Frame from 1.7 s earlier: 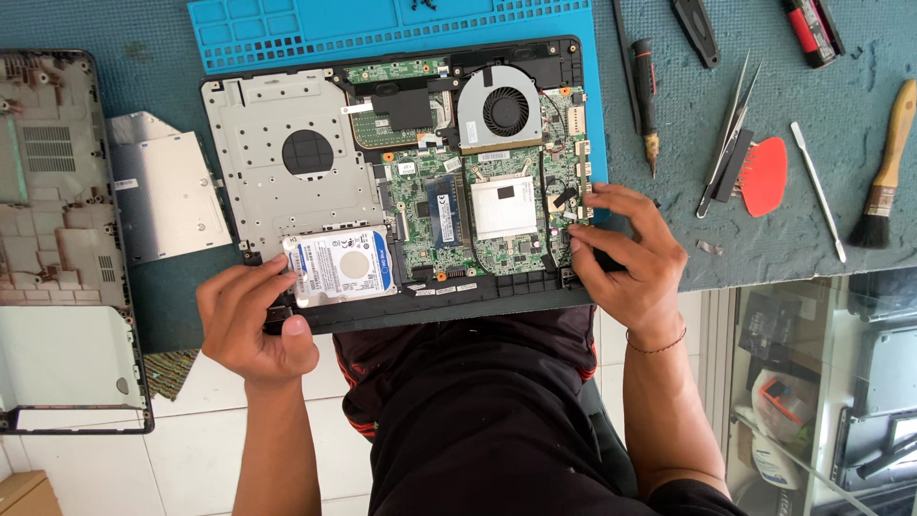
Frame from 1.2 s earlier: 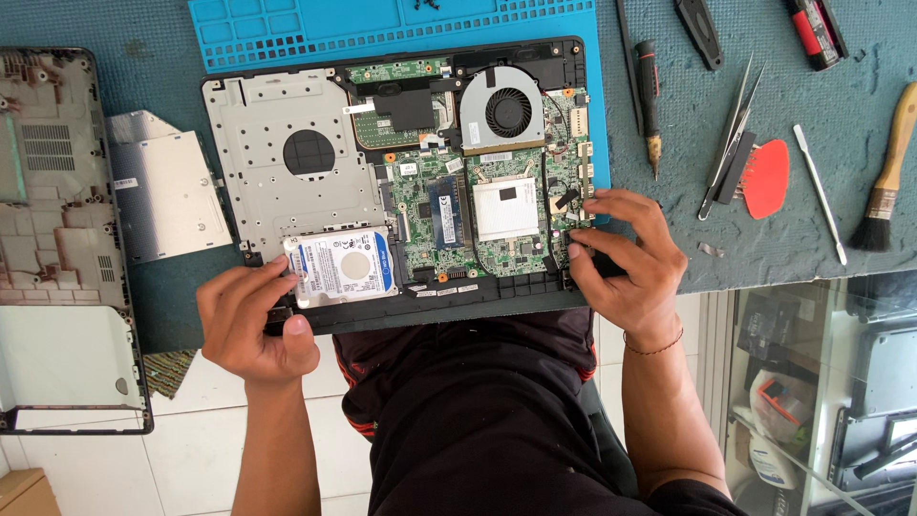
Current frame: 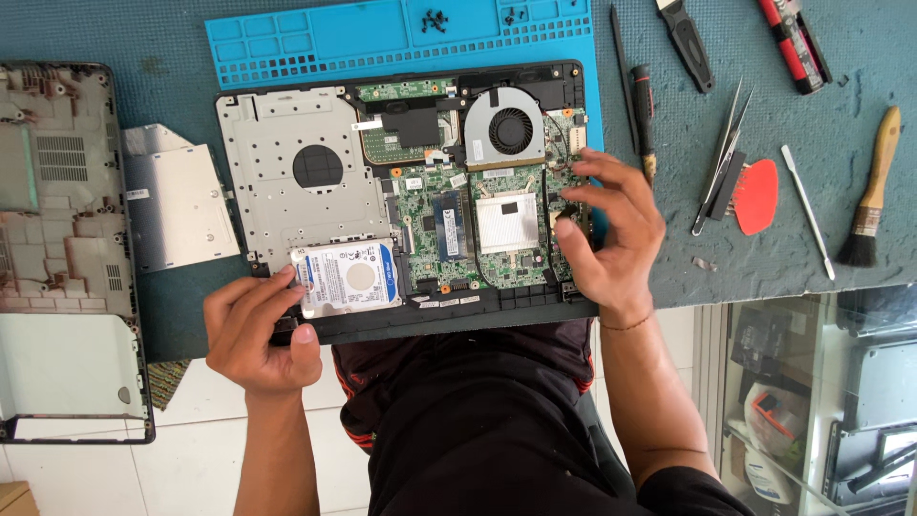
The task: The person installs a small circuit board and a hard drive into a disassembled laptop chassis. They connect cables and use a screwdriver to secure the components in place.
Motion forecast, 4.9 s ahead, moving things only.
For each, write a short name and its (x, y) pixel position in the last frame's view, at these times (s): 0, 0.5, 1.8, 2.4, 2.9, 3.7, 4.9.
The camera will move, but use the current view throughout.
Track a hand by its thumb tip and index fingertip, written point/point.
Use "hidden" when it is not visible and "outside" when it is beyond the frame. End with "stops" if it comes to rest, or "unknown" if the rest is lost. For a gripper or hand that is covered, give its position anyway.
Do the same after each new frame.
left hand: (316, 330)/(305, 295) (316, 329)/(300, 291) (296, 349)/(292, 293) (300, 337)/(292, 290) (302, 337)/(292, 290) (289, 372)/(287, 297) (297, 359)/(290, 296)
right hand: (560, 219)/(562, 197) (575, 219)/(575, 192) stops

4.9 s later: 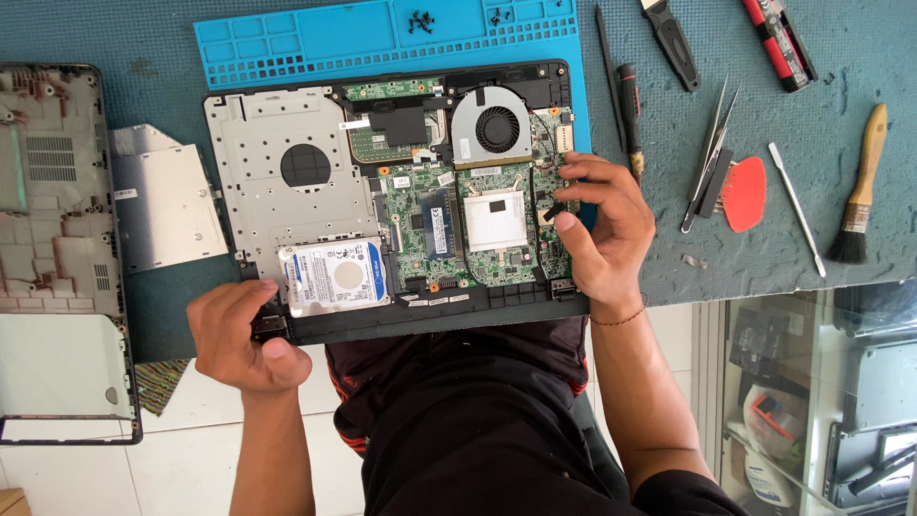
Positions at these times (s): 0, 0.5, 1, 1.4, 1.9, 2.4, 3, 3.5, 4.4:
left hand: (282, 357)/(277, 295) (290, 347)/(277, 291) (449, 359)/(443, 339) (536, 359)/(531, 312) (520, 365)/(518, 325) (274, 305)/(248, 270) (312, 324)/(287, 265) (312, 320)/(289, 263) (317, 317)/(295, 269)
right hand: (559, 213)/(555, 197) (633, 221)/(599, 186) (667, 229)/(629, 195) (652, 224)/(618, 196) (636, 219)/(608, 196) (609, 211)/(599, 198) (584, 212)/(580, 204) (582, 211)/(575, 205) (630, 134)/(646, 117)

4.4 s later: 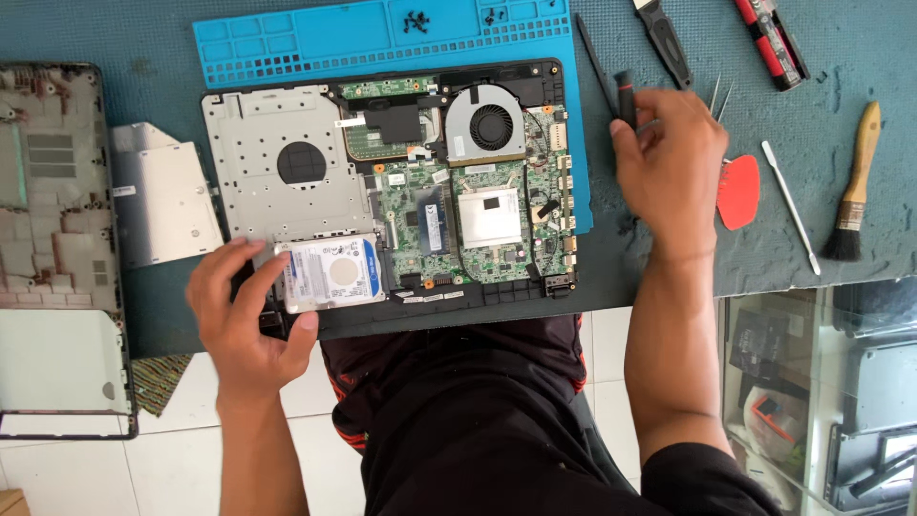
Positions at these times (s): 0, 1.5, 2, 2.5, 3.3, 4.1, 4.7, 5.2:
red and black laptop battery: (768, 34) (768, 34) (768, 34) (768, 34) (768, 34) outside outside (690, 147)
black and red screwdriver: (629, 126) (602, 175) (599, 170) (612, 169) stops
left hand: (309, 310)/(287, 264) (202, 362)/(182, 348) (179, 350)/(197, 334) (288, 315)/(245, 277) (335, 281)/(279, 238) outside outside (567, 150)/(603, 137)
right hand: (621, 130)/(637, 113) (599, 178)/(606, 147) (591, 173)/(604, 150) (607, 159)/(619, 129) (644, 164)/(667, 138) (810, 96)/(849, 85) (784, 91)/(821, 80) (648, 205)/(670, 178)

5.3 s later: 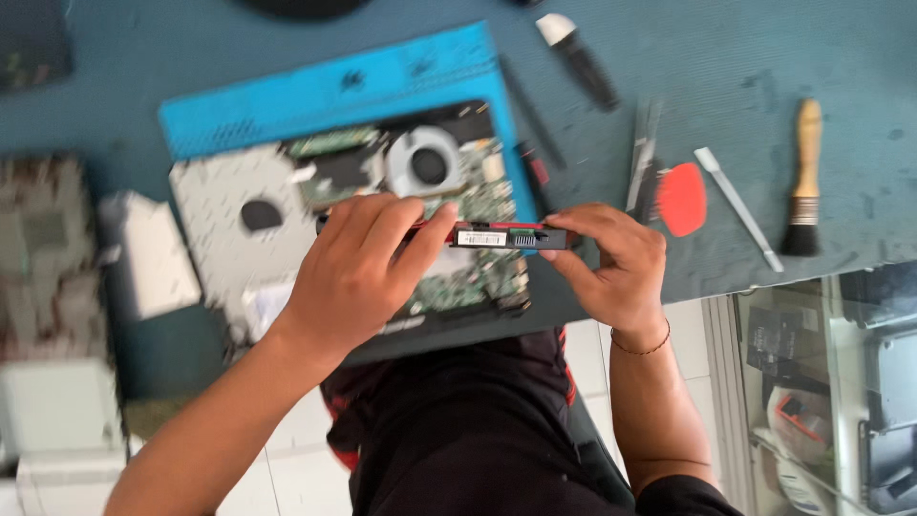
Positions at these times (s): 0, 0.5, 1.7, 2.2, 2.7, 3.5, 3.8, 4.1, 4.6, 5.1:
red and black laptop battery: (444, 234) (373, 342) (338, 337) (331, 336) (320, 335) (323, 334) (326, 333) (327, 334) (329, 335) (340, 332)
left hand: (422, 217)/(446, 206) (347, 341)/(356, 339) (289, 353)/(313, 341) (299, 341)/(297, 343) (267, 351)/(243, 346) (254, 354)/(244, 341) (260, 353)/(247, 341) (267, 351)/(247, 343) (263, 352)/(245, 345) (357, 332)/(348, 318)
right hand: (540, 246)/(554, 220) (452, 350)/(453, 325) (408, 334)/(419, 313) (401, 328)/(408, 313) (403, 326)/(412, 307) stops

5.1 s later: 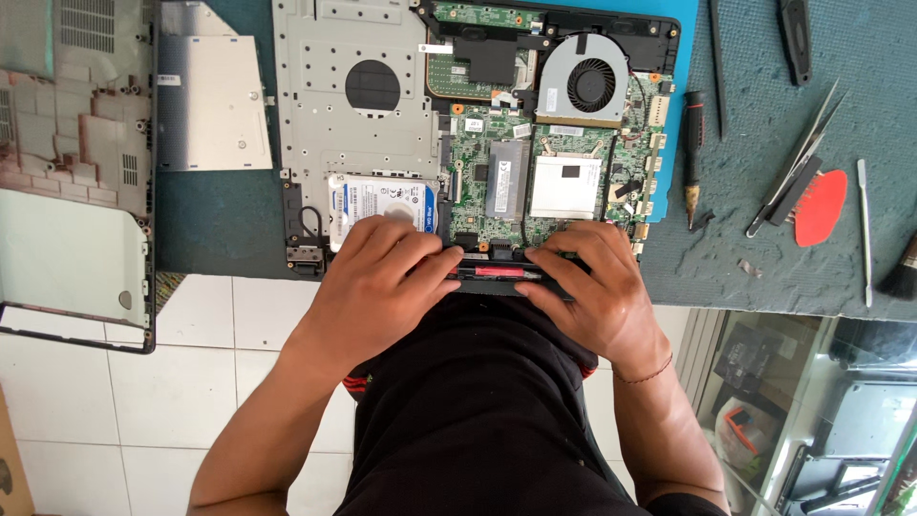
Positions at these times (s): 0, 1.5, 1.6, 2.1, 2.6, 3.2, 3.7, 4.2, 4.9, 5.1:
left hand: (460, 273)/(453, 255) (472, 265)/(472, 262) (474, 267)/(471, 262) (478, 270)/(476, 259) (482, 271)/(475, 261) (457, 277)/(456, 261) (400, 272)/(400, 259) (428, 283)/(420, 260) (478, 281)/(483, 267) (487, 278)/(486, 265)
right hand: (517, 281)/(526, 254) (504, 275)/(507, 259) (504, 274)/(506, 257) (504, 273)/(504, 257) (505, 273)/(505, 257) (517, 281)/(529, 260) (523, 278)/(527, 261) (518, 281)/(525, 262) (545, 272)/(558, 260) (543, 267)/(543, 262)

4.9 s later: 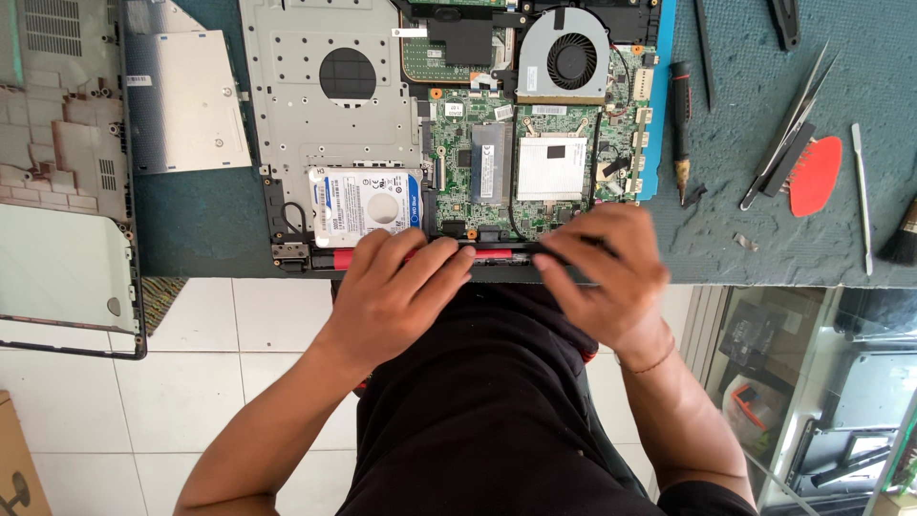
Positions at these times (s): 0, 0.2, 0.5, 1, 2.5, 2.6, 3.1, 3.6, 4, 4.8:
left hand: (466, 268)/(470, 254) (475, 265)/(474, 251) (468, 262)/(463, 245) (453, 260)/(449, 237) (446, 269)/(449, 248) (446, 271)/(448, 249) (445, 269)/(447, 246) (447, 265)/(446, 244) (446, 265)/(446, 245) (439, 262)/(430, 253)
right hand: (534, 256)/(547, 243) (532, 250)/(532, 245) (530, 248)/(530, 245) (508, 261)/(518, 240) (503, 270)/(516, 248) (504, 271)/(516, 248) (505, 270)/(514, 245) (505, 270)/(510, 248) stops

